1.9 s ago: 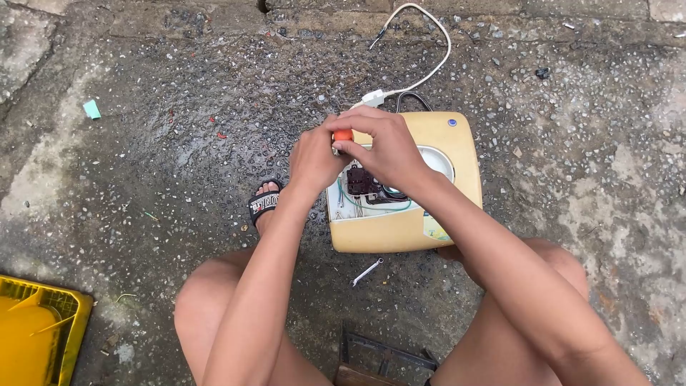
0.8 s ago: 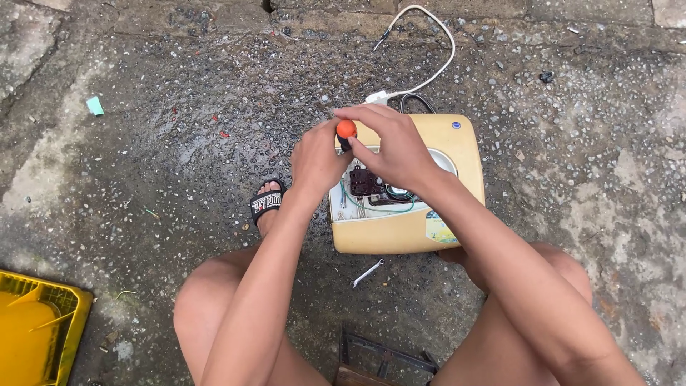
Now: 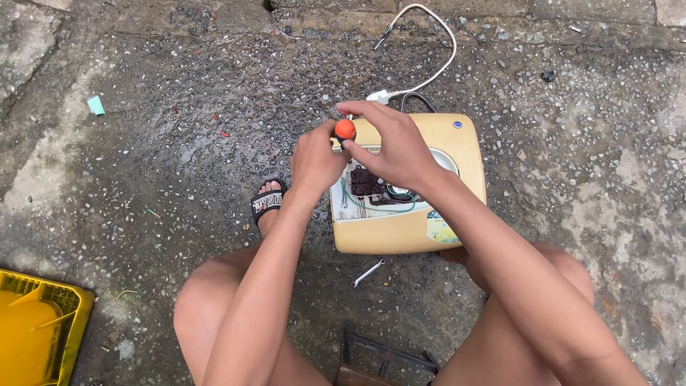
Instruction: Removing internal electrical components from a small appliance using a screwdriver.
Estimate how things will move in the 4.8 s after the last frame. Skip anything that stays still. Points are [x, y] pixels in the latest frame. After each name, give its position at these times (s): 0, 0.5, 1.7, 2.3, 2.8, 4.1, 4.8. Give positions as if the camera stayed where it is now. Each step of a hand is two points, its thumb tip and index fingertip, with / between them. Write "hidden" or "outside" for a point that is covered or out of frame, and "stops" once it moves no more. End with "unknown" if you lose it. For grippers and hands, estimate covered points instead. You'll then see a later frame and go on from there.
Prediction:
orange and blue screwdriver: [344, 132] [344, 136] [260, 77] [258, 73] [299, 80] [302, 156] [317, 135]
small metal screw: hidden hidden [369, 129] [372, 121] [442, 138] hidden hidden
left hand: [344, 148]/[340, 139] [345, 150]/[342, 141] [278, 67]/[281, 81] [275, 61]/[280, 77] [311, 68]/[318, 85] [296, 145]/[301, 158] [324, 155]/[318, 156]
right hand: [350, 143]/[336, 110] [343, 151]/[341, 119] [373, 144]/[366, 127] [382, 128]/[373, 125] [449, 142]/[442, 138] [512, 297]/[506, 295] outside

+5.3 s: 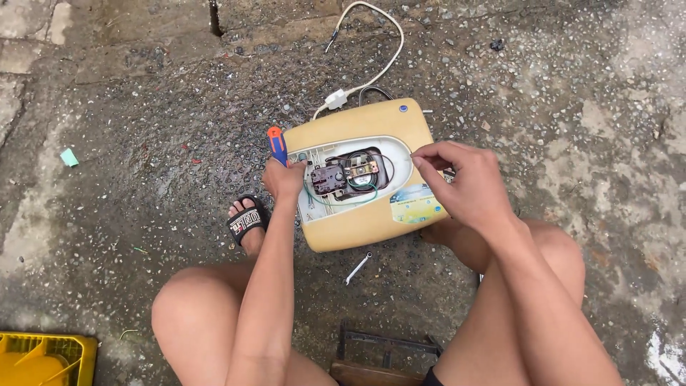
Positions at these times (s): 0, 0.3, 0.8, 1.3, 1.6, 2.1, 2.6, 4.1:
orange and blue screwdriver: [279, 149] [272, 149] [295, 154] [309, 167] [315, 162] [317, 171] [309, 170] [287, 143]
small black plastic cable clamp: [305, 163] [305, 156] [354, 160] [367, 167] [368, 162] [369, 165] [612, 178] hidden
left hand: [303, 162]/[288, 166] [302, 157]/[289, 162] [343, 163]/[317, 166] [364, 174]/[333, 180] [363, 168]/[335, 174] [365, 170]/[339, 183] [347, 172]/[329, 185] [312, 146]/[305, 145]
right hand: [420, 161]/[413, 157] [420, 165]/[411, 159] [369, 155]/[358, 160] [374, 174]/[370, 156] [373, 168]/[368, 153] [379, 168]/[373, 158] [606, 183]/[620, 172] [621, 207]/[618, 197]

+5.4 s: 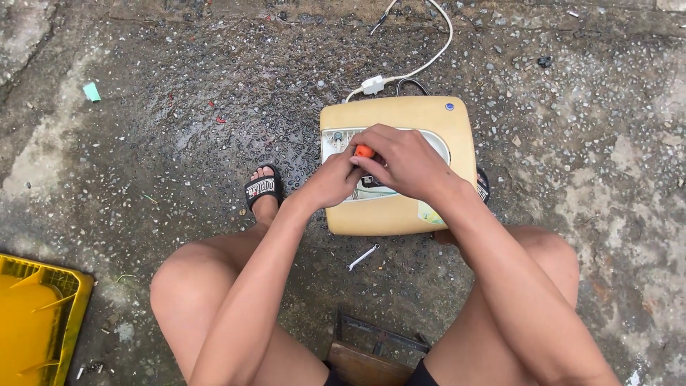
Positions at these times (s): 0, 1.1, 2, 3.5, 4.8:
orange and blue screwdriver: [363, 152] [399, 131] hidden hidden hidden
left hand: [357, 170]/[366, 152] [390, 149]/[397, 138] [385, 152]/[386, 156] [398, 144]/[387, 133] [390, 152]/[389, 144]
right hand: [358, 158]/[354, 146] [390, 132]/[392, 120] [388, 131]/[400, 130] [386, 138]/[391, 131] [384, 151]/[391, 117]

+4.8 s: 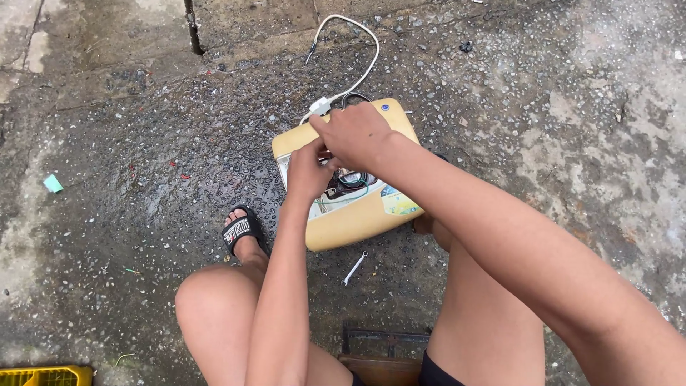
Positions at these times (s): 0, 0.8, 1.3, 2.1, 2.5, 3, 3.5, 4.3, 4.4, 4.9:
orange and blue screwdriver: hidden hidden hidden [335, 151] [333, 147] [331, 141] [337, 141] [268, 134] [252, 155] [221, 161]
left hand: [339, 161]/[335, 154] [345, 157]/[332, 154] [350, 158]/[335, 154] [352, 158]/[340, 160] [348, 161]/[339, 160] [351, 157]/[341, 156] [346, 157]/[342, 152] [291, 139]/[288, 139] [273, 158]/[270, 160] [241, 162]/[240, 161]
right hand: [331, 161]/[328, 129] [334, 133]/[343, 133] [316, 132]/[348, 126] [345, 144]/[337, 121] [326, 135]/[350, 130] [327, 140]/[355, 129] [347, 148]/[337, 105] [351, 171]/[345, 167] [346, 171]/[340, 164] [344, 183]/[341, 172]

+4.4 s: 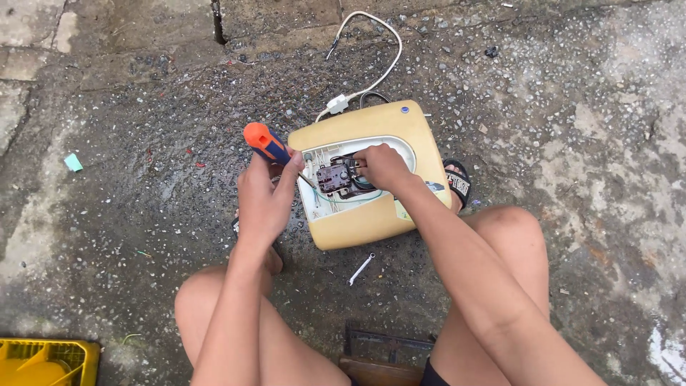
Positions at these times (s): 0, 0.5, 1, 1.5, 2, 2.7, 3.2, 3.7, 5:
orange and blue screwdriver: [273, 150] [242, 155] [241, 159] [240, 157] [264, 143] [289, 141] [296, 174] [298, 172] [316, 133]
small dark electrical connector: hidden [357, 175] [355, 172] [354, 169] [360, 157] [556, 162] [495, 299] hidden hidden
left hand: [294, 155]/[290, 156] [263, 157]/[261, 156] [263, 164]/[259, 160] [262, 161]/[260, 158] [283, 147]/[281, 146] [311, 146]/[304, 143] [313, 178]/[307, 176] [315, 176]/[310, 176] [322, 145]/[318, 143]
right hand: [362, 172]/[357, 164] [360, 183]/[358, 172] [359, 181]/[352, 171] [359, 174]/[353, 166] [366, 159]/[357, 154] [557, 171]/[568, 153] [497, 302]/[498, 299] [501, 277]/[496, 272] [392, 155]/[385, 153]

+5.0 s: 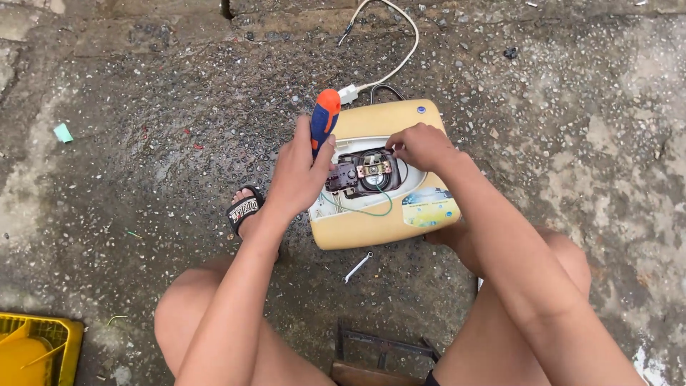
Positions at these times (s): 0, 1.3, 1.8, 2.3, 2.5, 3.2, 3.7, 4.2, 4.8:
orange and blue screwdriver: [323, 127] [308, 125] [308, 124] [316, 126] [319, 129] [311, 125] [302, 133] [306, 137] [316, 162]
left hand: [329, 140]/[324, 137] [316, 137]/[313, 135] [316, 135]/[314, 138] [325, 137]/[320, 139] [328, 140]/[322, 141] [319, 138]/[317, 140] [309, 145]/[305, 144] [318, 147]/[313, 147] [329, 171]/[322, 167]
right hand: [399, 153]/[391, 150] [383, 156]/[382, 154] [384, 153]/[383, 152] [409, 152]/[409, 149] [375, 151]/[372, 146] [369, 159]/[372, 157] [372, 148]/[373, 146] [353, 204]/[348, 200] [353, 215]/[343, 202]

